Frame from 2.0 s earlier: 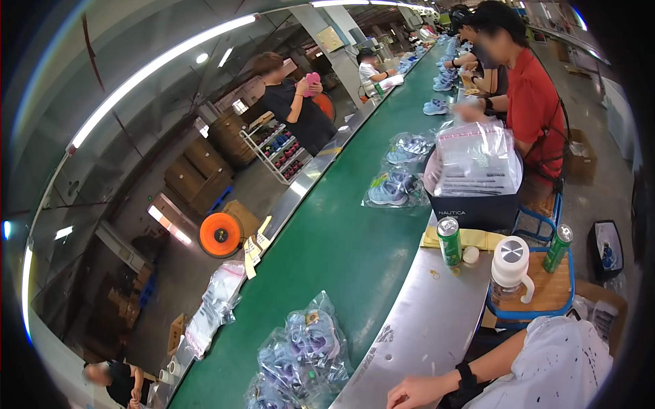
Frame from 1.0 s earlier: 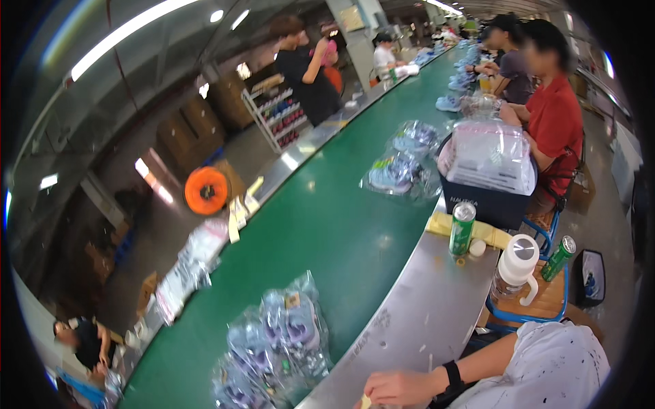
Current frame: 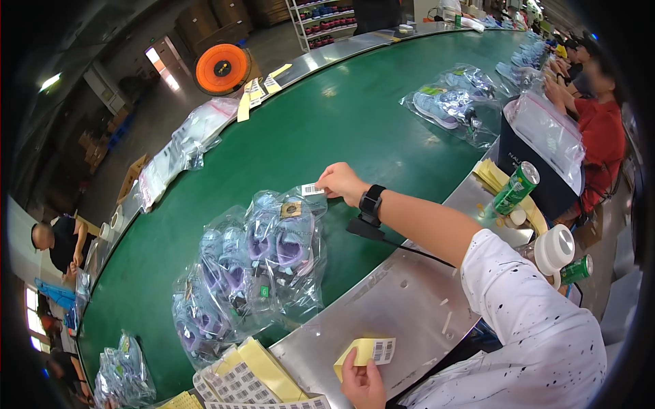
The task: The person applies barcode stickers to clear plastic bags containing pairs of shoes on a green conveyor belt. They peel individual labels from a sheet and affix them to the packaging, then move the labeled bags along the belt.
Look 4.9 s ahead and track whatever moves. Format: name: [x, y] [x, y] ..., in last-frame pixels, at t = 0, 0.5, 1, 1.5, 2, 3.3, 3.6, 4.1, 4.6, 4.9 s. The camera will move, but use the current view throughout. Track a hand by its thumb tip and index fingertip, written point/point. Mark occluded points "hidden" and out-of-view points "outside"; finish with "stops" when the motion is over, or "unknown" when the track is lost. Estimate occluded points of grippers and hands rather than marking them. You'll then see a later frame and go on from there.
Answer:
yellow-backed barcode label strip: [366, 353] [369, 353] [367, 347] [370, 359] [379, 357] [381, 355] [380, 355] [386, 350] [381, 353] [378, 354]
clear bag of blue shoes: [445, 107] [445, 107] [414, 133] [264, 267] stops
clear bag of blue shoes: [471, 84] [471, 84] [471, 84] [471, 84] [471, 84] [471, 84] [471, 84] [471, 84] [470, 91] [455, 98]
white barcode sticker: hidden hidden hidden [394, 362] [398, 360] [353, 125] [339, 138] [343, 152] [263, 209] [263, 209]
left hand: [370, 363]/[354, 350] [369, 364]/[352, 351] [367, 360]/[355, 346] [371, 363]/[362, 352] [374, 364]/[370, 351] [366, 372]/[344, 358] [366, 371]/[344, 360] [362, 373]/[338, 363] [361, 377]/[342, 368] [368, 379]/[348, 369]
right hand: [316, 184]/[319, 184] [377, 143]/[373, 131] [403, 142]/[392, 134] [391, 348]/[390, 347] [391, 344]/[390, 341] [353, 141]/[355, 136] [334, 145]/[336, 145] [329, 163]/[328, 143] [446, 111]/[447, 109] [448, 114]/[450, 114]

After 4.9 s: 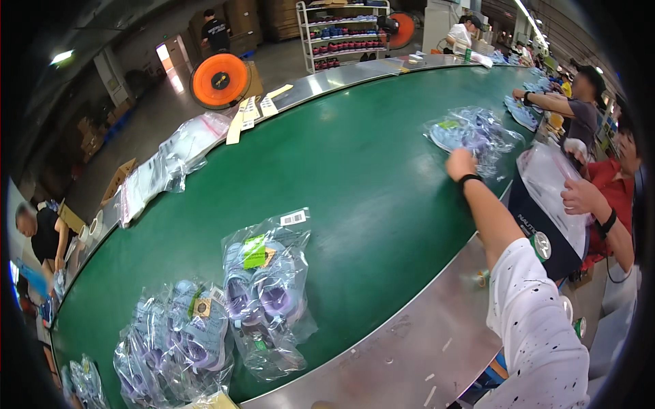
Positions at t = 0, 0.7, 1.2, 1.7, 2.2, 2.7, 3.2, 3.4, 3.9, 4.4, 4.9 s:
clear bag of blue shoes: [461, 140] [293, 322] stops
white barcode sticker: hidden hidden outside outside outside [308, 189] [331, 199] [326, 203] [316, 185] [288, 223] [277, 237]
right hand: [451, 158]/[453, 158] outside outside outside outside [309, 219]/[318, 189] [334, 207]/[337, 208] [333, 204]/[335, 208] [326, 186]/[329, 190] [294, 220]/[297, 222] [283, 234]/[286, 233]

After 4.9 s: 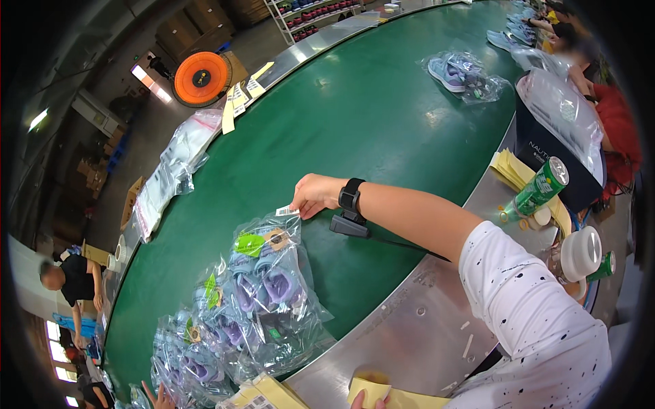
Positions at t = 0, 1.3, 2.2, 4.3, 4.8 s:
yellow-backed barcode label strip: [389, 397] [404, 392] outside hidden hidden
yellow-backed barcode label strip: hidden hidden [359, 383] [416, 353] [393, 379]
white barcode sticker: [287, 211] [235, 345] stops
left hand: [380, 402]/[365, 394] [383, 391]/[368, 381] outside outside outside/[387, 395]
right hand: [292, 206]/[295, 205] [325, 208]/[324, 210] [449, 304]/[442, 302] [408, 388]/[392, 387] [413, 406]/[399, 399]

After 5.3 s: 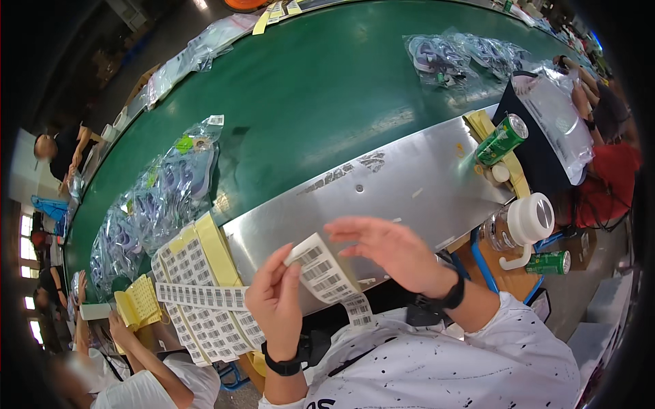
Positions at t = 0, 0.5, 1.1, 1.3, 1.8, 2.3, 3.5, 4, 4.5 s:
yellow-backed barcode label strip: [327, 278] [330, 285] [348, 292] [347, 291] [349, 286] [347, 282] hidden hidden hidden
clear bag of blue shoes: [437, 59] [437, 59] [437, 59] [437, 59] [437, 59] [437, 59] [407, 56] [324, 71] [299, 99]
white barcode sticker: hidden hidden [329, 268] [330, 265] [327, 267] [320, 270] [415, 32] [332, 54] [306, 36]
left hand: [293, 265]/[285, 247] [300, 278]/[295, 265] [319, 282]/[314, 269] [316, 282]/[314, 269] [321, 282]/[320, 268] [314, 285]/[314, 273] [299, 268]/[286, 252] [298, 271]/[282, 257] [300, 273]/[293, 259]
right hand: [368, 241]/[334, 230] [412, 218]/[334, 251] [351, 267]/[342, 256] [349, 263]/[346, 256] [340, 266]/[339, 258] [332, 269]/[333, 266] [404, 60]/[420, 40] [321, 97]/[338, 60] [298, 73]/[313, 41]

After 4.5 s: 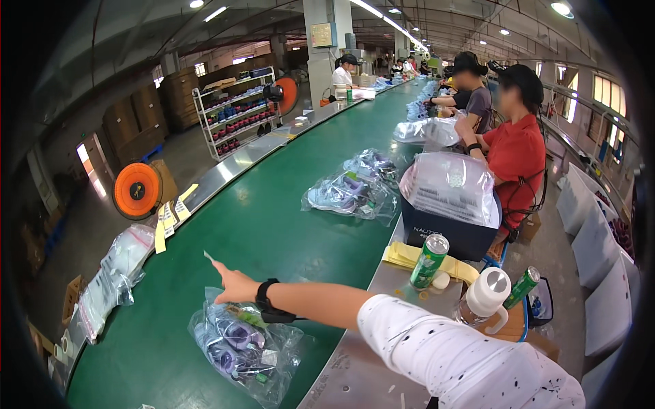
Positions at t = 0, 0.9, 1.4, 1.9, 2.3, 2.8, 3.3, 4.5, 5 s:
clear bag of blue shoes: [244, 346] [230, 353] [232, 354] [222, 358] [191, 400] stops
white barcode sticker: [208, 256] [234, 246] [211, 254] [242, 262] [222, 282] [223, 301] [212, 307] [188, 347] [188, 347]
right hand: [218, 299]/[216, 258] [235, 273]/[239, 247] [217, 276]/[213, 258] [239, 284]/[244, 264] [224, 279]/[227, 277] [227, 298]/[229, 294] [207, 305]/[215, 293] outside outside

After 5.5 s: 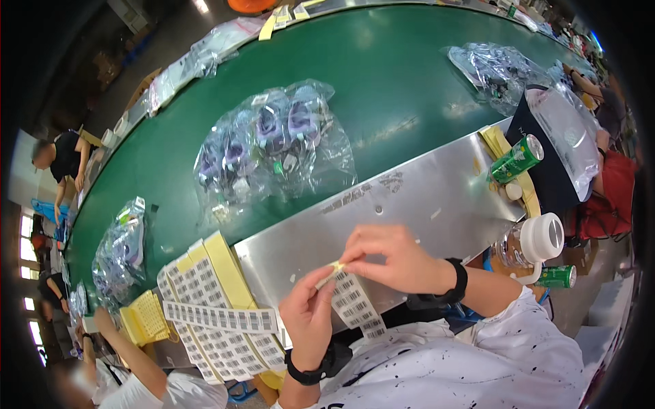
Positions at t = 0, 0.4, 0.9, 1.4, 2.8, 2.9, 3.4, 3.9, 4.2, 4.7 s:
yellow-backed barcode label strip: [353, 300] [355, 294] [335, 298] [328, 294] [347, 297] [347, 301] [330, 287] [315, 274] [322, 282] [328, 285]
clear bag of blue shoes: [491, 74] [491, 74] [491, 74] [491, 74] [491, 74] [491, 74] [491, 74] [491, 74] [491, 74] [300, 135]
white barcode sticker: [330, 274] [329, 159] [328, 103] [306, 95] [288, 88] stops
white barcode sticker: hidden hidden hidden hidden hidden [318, 276] [344, 145] [358, 71] [332, 77] [327, 73]
left hand: [331, 283]/[328, 269] [334, 285]/[316, 261] [313, 282]/[296, 267] [319, 293]/[303, 280] [314, 276]/[310, 263] [316, 281]/[313, 267] [334, 285]/[319, 261] [307, 269]/[288, 252] [312, 275]/[293, 258] [317, 278]/[302, 262]
right hand: [353, 267]/[352, 260] [352, 271]/[354, 267] [337, 102]/[332, 106] [312, 90]/[307, 93] [331, 249]/[328, 244] [335, 268]/[333, 265] [339, 280]/[340, 274] [356, 87]/[366, 78] [321, 87]/[336, 80] [319, 96]/[332, 81]

